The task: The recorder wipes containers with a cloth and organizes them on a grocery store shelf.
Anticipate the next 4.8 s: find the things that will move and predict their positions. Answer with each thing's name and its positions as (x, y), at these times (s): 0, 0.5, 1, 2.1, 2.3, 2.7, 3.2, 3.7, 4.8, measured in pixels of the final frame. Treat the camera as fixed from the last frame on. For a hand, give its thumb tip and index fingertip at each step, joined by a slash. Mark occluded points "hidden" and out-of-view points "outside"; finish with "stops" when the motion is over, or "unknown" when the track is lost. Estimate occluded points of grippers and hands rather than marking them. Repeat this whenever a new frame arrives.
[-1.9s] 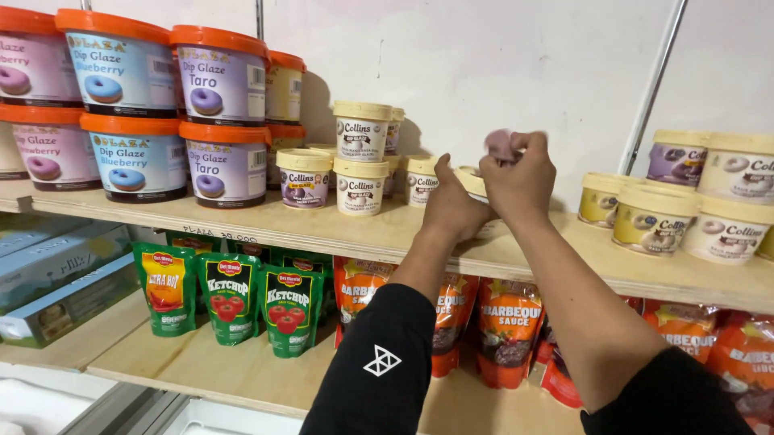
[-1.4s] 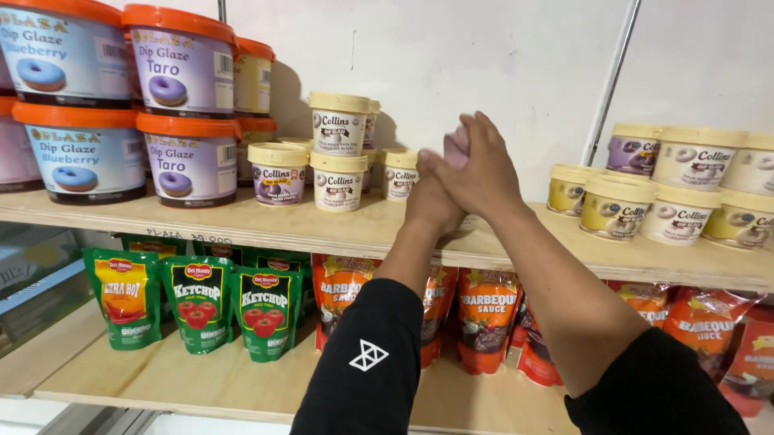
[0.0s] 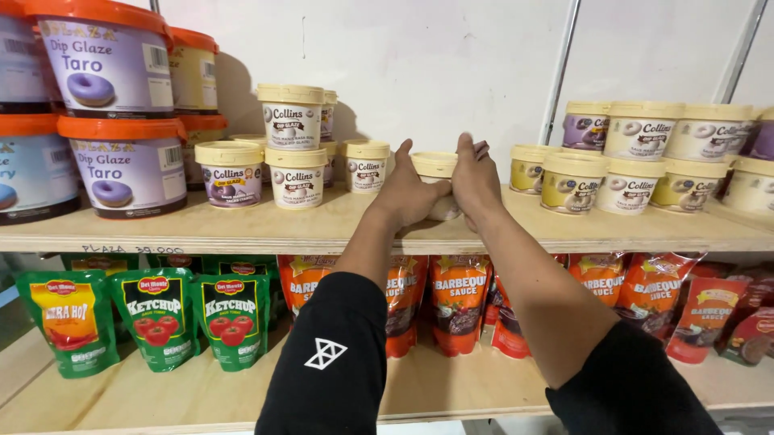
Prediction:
mauve cloth: (480, 151) (492, 158) (470, 157) (486, 158) (483, 161) (484, 161) (494, 158) (488, 169) (494, 215)
white Collins glaze tub: (435, 182) (444, 177) (435, 179) (449, 179) (451, 176) (451, 167) (450, 180) (452, 183) (467, 171)
left hand: (454, 184)/(403, 136) (467, 194)/(448, 178) (460, 201)/(406, 172) (465, 194)/(409, 155) (462, 196)/(411, 144) (471, 198)/(416, 131) (461, 204)/(402, 142) (468, 210)/(448, 185) (485, 224)/(435, 150)
right hand: (473, 128)/(467, 150) (455, 147)/(460, 182) (453, 163)/(461, 162) (464, 162)/(471, 150) (454, 165)/(475, 152) (453, 162)/(468, 173) (448, 175)/(500, 145) (443, 179)/(478, 167) (460, 166)/(487, 138)

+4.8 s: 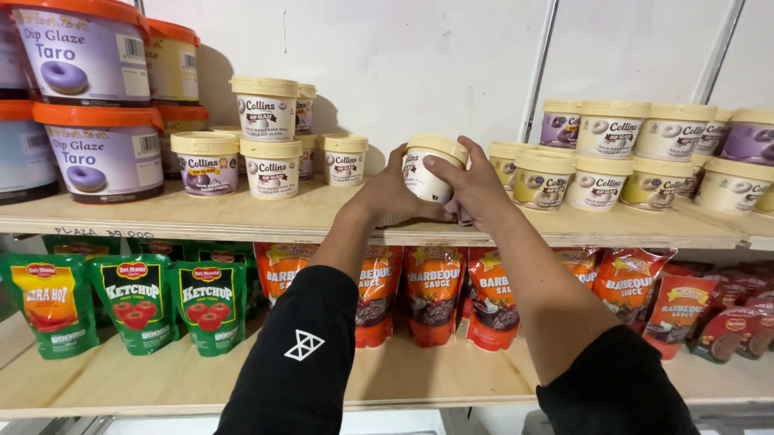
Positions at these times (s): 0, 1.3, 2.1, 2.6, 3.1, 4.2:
mauve cloth: (458, 211) (482, 197) stops
white Collins glaze tub: (432, 168) (521, 81) (531, 107) (520, 120) stops
left hand: (444, 220)/(403, 147) (503, 204)/(430, 188) (491, 197)/(439, 190) (491, 195)/(437, 189) (484, 198)/(440, 186) (492, 192)/(438, 187)
right hand: (423, 163)/(456, 136) (514, 91)/(535, 54) (526, 115)/(541, 82) (527, 117)/(534, 99) (521, 122)/(521, 100) (544, 112)/(532, 101)

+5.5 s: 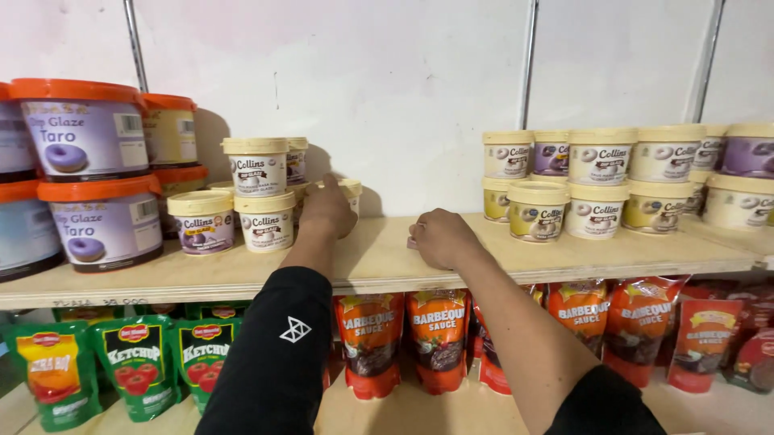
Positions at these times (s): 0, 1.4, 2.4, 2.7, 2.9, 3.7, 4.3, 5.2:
mauve cloth: (414, 239) (350, 167) (401, 211) (415, 224) hidden hidden (432, 244) hidden
white Collins glaze tub: (343, 201) (372, 221) (395, 218) (384, 216) (393, 220) (393, 220) (399, 225) (389, 224)
left hand: (344, 209)/(327, 175) (407, 236)/(364, 181) (408, 230)/(368, 194) (401, 227)/(353, 201) (401, 231)/(358, 188) (404, 226)/(367, 191) (415, 233)/(375, 198) (413, 231)/(365, 201)
right hand: (408, 235)/(421, 238) (377, 175)/(390, 160) (407, 188)/(401, 202) (409, 178)/(411, 215) (392, 191)/(398, 211) (427, 184)/(415, 217) (432, 180)/(424, 218) (400, 182)/(417, 212)

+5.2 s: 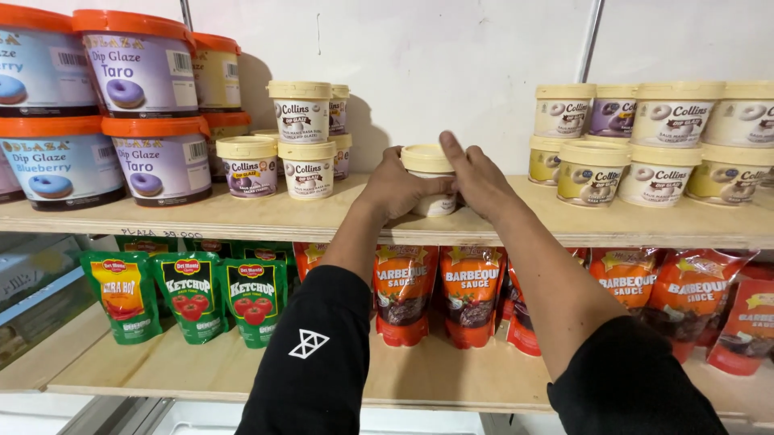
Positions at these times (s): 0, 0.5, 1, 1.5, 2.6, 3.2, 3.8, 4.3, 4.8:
white Collins glaze tub: (431, 179) (430, 174) (439, 175) (438, 175) (433, 176) (430, 170) (429, 168) (427, 179) (425, 162)
left hand: (456, 186)/(407, 155) (454, 177)/(406, 150) (448, 185)/(418, 161) (452, 196)/(425, 176) (444, 204)/(415, 154) (449, 186)/(408, 161) (445, 181)/(390, 142) (443, 201)/(403, 161) (450, 188)/(396, 145)
right hand: (446, 135)/(460, 170) (442, 142)/(450, 180) (427, 158)/(455, 159) (426, 156)/(453, 161) (421, 172)/(444, 167) (439, 154)/(445, 185) (440, 146)/(443, 192) (420, 174)/(438, 187) (426, 163)/(444, 194)

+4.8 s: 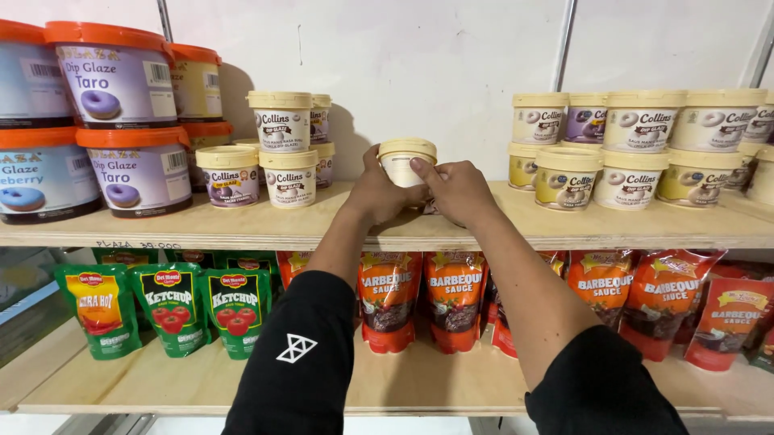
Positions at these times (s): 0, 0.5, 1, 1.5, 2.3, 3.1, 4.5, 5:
mauve cloth: (432, 205) (431, 207) (423, 210) (437, 217) (505, 205) (528, 195) hidden hidden
white Collins glaze tub: (408, 164) (399, 162) (422, 159) (438, 169) (584, 102) (582, 119) (573, 119) (575, 120)
left hand: (433, 190)/(380, 148) (426, 188)/(366, 146) (435, 175)/(388, 134) (436, 218)/(413, 183) (519, 205)/(486, 205) (540, 194)/(501, 207) (549, 205)/(544, 187) (562, 202)/(551, 185)
right hand: (408, 165)/(428, 195) (424, 177)/(433, 161) (413, 192)/(439, 152) (409, 184)/(453, 148) (566, 103)/(636, 62) (608, 106)/(627, 83) (599, 103)/(601, 88) (600, 106)/(601, 86)

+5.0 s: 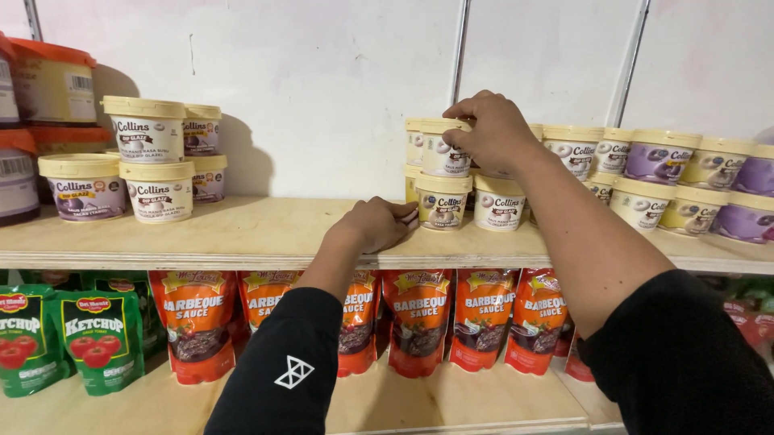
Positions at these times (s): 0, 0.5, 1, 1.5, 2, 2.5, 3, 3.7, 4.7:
mauve cloth: hidden hidden hidden (378, 227) (317, 223) (262, 188) (248, 166) (302, 150) (326, 177)
white Collins glaze tub: (146, 129) (146, 129) (146, 129) (146, 129) (146, 129) (141, 107) (290, 193) (291, 193) (284, 192)
left hand: (422, 225)/(418, 209) (418, 227)/(417, 209) (388, 222)/(383, 218) (304, 240)/(280, 206) (169, 164)/(104, 103) (166, 135)/(55, 70) (307, 234)/(295, 198) (297, 235)/(266, 168) (302, 227)/(288, 206)
right hand: (447, 136)/(451, 118) (442, 136)/(445, 117) (357, 170)/(366, 173) (313, 230)/(314, 229) (236, 228)/(249, 220) (266, 180)/(270, 188) (231, 177)/(268, 143) (260, 166)/(297, 148) (294, 160)/(295, 164)

